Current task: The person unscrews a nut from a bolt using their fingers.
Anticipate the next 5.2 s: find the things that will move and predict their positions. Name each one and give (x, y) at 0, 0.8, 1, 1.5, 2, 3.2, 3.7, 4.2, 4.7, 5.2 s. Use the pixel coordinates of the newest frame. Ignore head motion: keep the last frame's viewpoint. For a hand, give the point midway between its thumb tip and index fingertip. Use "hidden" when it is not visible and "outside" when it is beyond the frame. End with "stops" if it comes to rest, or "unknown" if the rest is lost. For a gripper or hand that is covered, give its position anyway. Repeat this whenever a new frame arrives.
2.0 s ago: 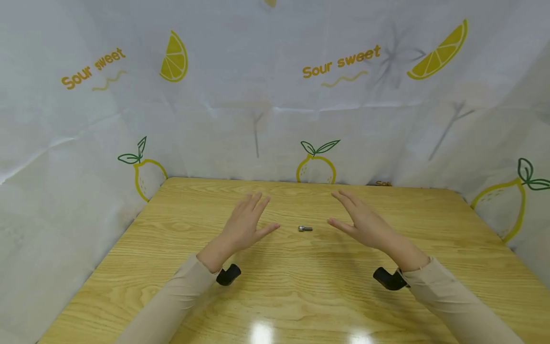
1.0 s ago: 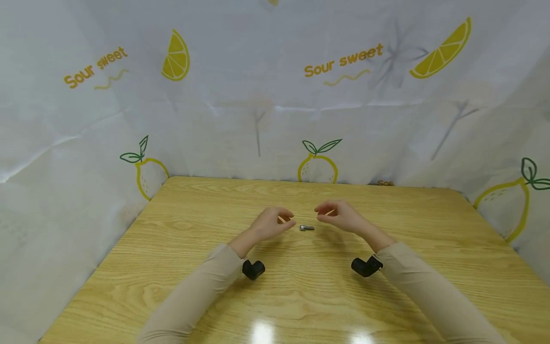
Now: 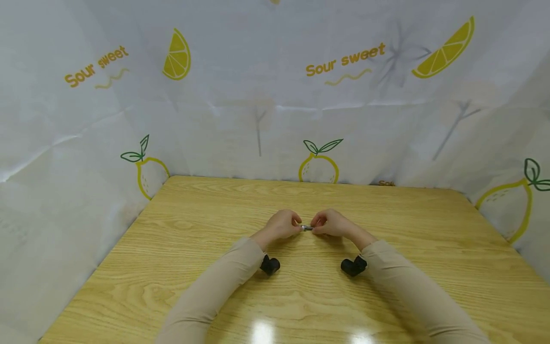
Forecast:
silver metal bolt: (308, 228) (307, 229) (305, 227) (303, 216) stops
small silver nut: (305, 228) (305, 229) (304, 226) (301, 216) stops
left hand: (309, 227) (310, 231) (308, 227) (306, 218) (306, 216) (308, 222) stops
right hand: (318, 230) (318, 232) (317, 228) (316, 217) (316, 217) (309, 222) stops

